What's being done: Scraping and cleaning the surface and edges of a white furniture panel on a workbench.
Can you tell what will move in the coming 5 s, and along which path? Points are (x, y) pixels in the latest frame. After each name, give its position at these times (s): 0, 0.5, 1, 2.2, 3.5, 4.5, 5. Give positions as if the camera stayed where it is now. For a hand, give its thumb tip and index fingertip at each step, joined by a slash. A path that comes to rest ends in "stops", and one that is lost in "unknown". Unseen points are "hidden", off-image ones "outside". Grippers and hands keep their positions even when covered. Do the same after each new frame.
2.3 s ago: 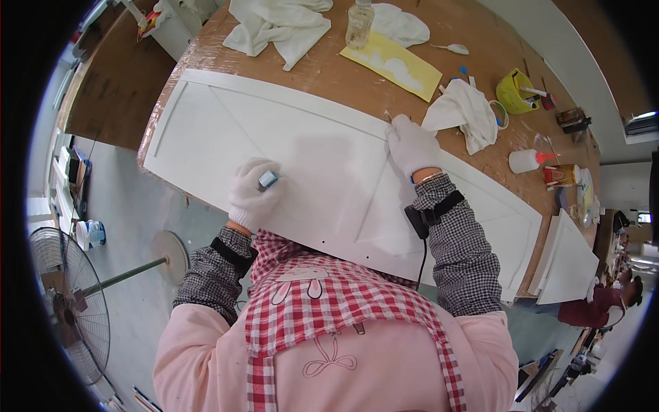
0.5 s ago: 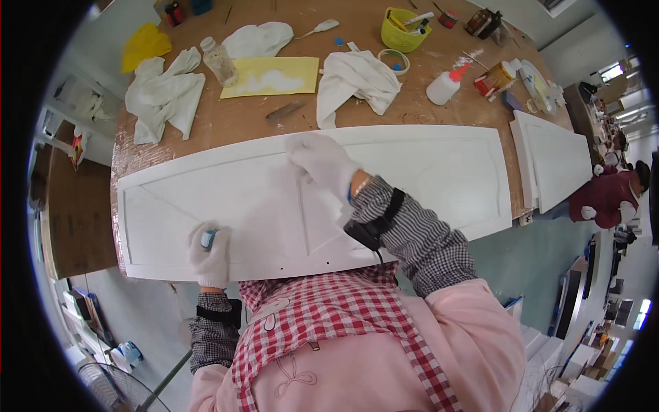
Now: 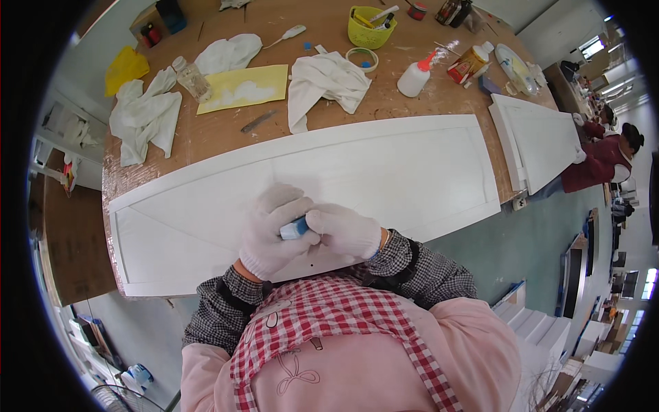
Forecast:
small blue and white block: (295, 228) (424, 154) (478, 135) (471, 128) (465, 130) (455, 132) (456, 130)
left hand: (312, 236)/(309, 206) (252, 193)/(238, 168) (245, 190)/(228, 169) unknown
right hand: (308, 209)/(289, 225) (431, 157)/(425, 143) (474, 136)/(477, 130) (468, 127)/(475, 126) (467, 131)/(466, 124) (457, 132)/(457, 124) (454, 131)/(455, 123)

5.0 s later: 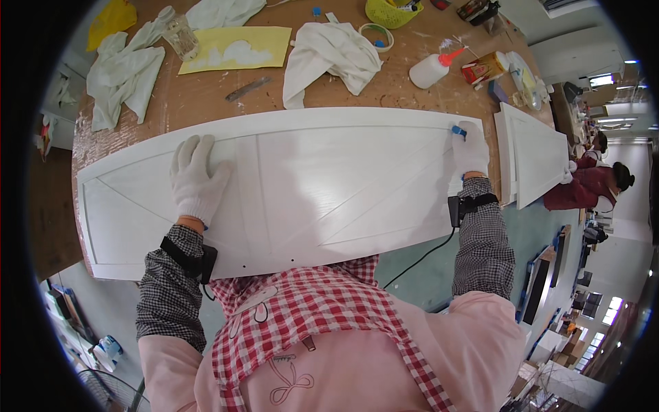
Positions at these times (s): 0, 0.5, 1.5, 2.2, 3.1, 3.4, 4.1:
small blue and white block: (458, 131) (440, 131) (406, 128) (286, 128) (285, 134) (282, 140) (280, 144)
right hand: (457, 132)/(458, 124) (438, 132)/(439, 124) (401, 130)/(402, 121) (282, 136)/(283, 124) (285, 142)/(283, 130) (283, 147)/(281, 135) (282, 150)/(279, 139)

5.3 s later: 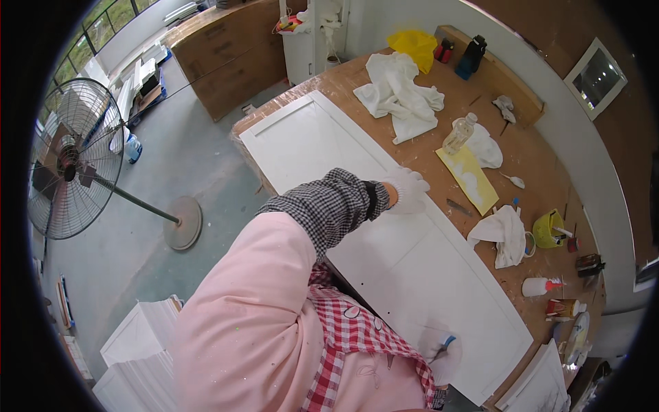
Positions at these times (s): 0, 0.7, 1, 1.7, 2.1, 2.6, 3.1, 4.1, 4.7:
long white furniture panel: (396, 247) (383, 258) (387, 256) (457, 232) (415, 271) (412, 266) (402, 260) (376, 245) (376, 245)
small blue and white block: (448, 342) (432, 352) (429, 352) (484, 353) (476, 380) (450, 363) (446, 365) (469, 308) (476, 315)
left hand: (422, 205)/(423, 189) (429, 222)/(416, 205) (435, 230)/(427, 209) (441, 181)/(444, 158) (348, 245)/(375, 240) (330, 251)/(354, 247) (298, 221)/(326, 213) (401, 209)/(407, 190) (452, 204)/(451, 201)
right hand: (451, 337)/(443, 338) (427, 346)/(425, 345) (430, 349)/(425, 346) (482, 354)/(483, 346) (477, 396)/(479, 375) (454, 368)/(448, 358) (452, 368)/(443, 361) (474, 311)/(464, 307) (480, 319)/(472, 313)

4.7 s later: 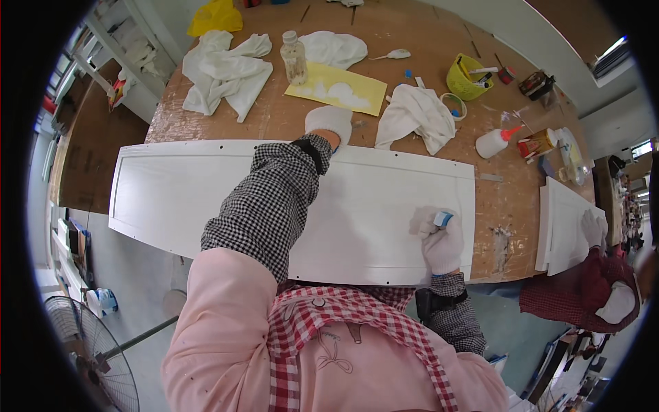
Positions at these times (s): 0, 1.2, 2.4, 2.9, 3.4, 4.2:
small blue and white block: (443, 219) (344, 104) stops
long metal scraper blade: hidden (273, 129) (490, 177) stops
left hand: (341, 126)/(339, 123) (290, 133)/(289, 134) (343, 160)/(340, 140) stops
right hand: (452, 217)/(439, 217) (344, 117)/(351, 100) (476, 188)/(482, 181) (471, 184)/(476, 182) stops

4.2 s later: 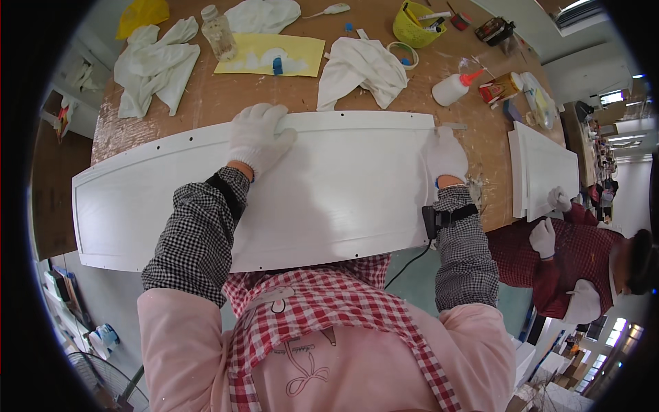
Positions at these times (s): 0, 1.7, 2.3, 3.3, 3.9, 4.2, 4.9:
long metal scraper blade: (451, 126) hidden (472, 146) stops
right hand: (433, 137)/(438, 133) (448, 136)/(453, 136) (418, 119)/(420, 115) (423, 134)/(424, 130) (427, 140)/(428, 137) (429, 138)/(430, 134) (442, 136)/(441, 129)

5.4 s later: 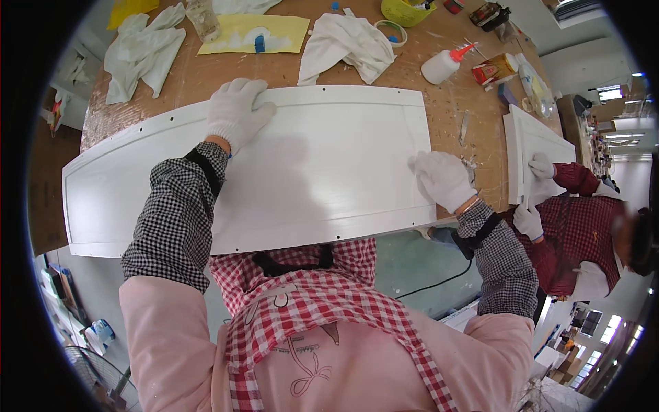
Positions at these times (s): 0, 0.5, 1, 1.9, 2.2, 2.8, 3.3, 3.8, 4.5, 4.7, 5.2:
small blade piece: (412, 165) (411, 126) (424, 173) (436, 202) (432, 203) (430, 204) (430, 202) (434, 202) (414, 204) (418, 208) (385, 202)
right hand: (419, 166)/(418, 163) (416, 128)/(420, 127) (430, 180)/(427, 173) (432, 206)/(437, 206) (432, 206)/(438, 207) (430, 208)/(436, 207) (429, 206)/(436, 206) (434, 207)/(439, 206) (411, 209)/(417, 209) (416, 210)/(421, 211) (384, 208)/(389, 208)

